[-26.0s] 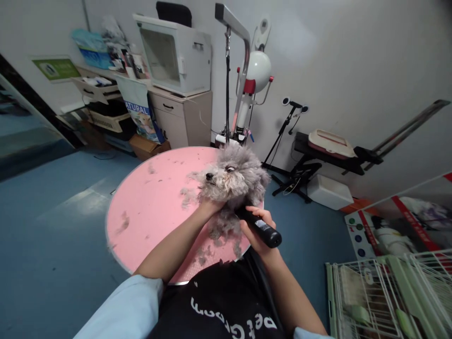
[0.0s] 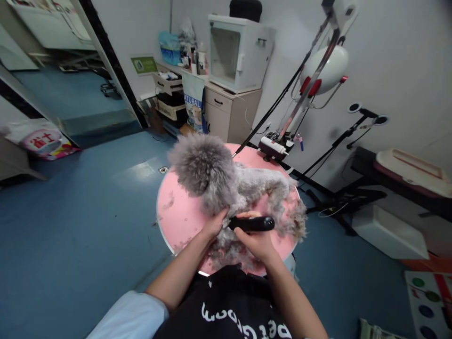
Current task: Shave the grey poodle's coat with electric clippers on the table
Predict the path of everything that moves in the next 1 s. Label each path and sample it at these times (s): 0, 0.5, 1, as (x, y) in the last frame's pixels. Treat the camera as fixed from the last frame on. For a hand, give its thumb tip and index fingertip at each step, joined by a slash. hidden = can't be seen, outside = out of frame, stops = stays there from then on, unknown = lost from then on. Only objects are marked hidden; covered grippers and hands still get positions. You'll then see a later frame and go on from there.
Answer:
black electric clippers: (251, 224) (276, 241) (290, 220)
grey poodle: (230, 184) (229, 197) (231, 193)
left hand: (231, 207)/(233, 207) (239, 210)/(237, 212) (243, 201)/(248, 208)
right hand: (239, 225)/(242, 216) (259, 239)/(266, 230) (277, 230)/(277, 213)

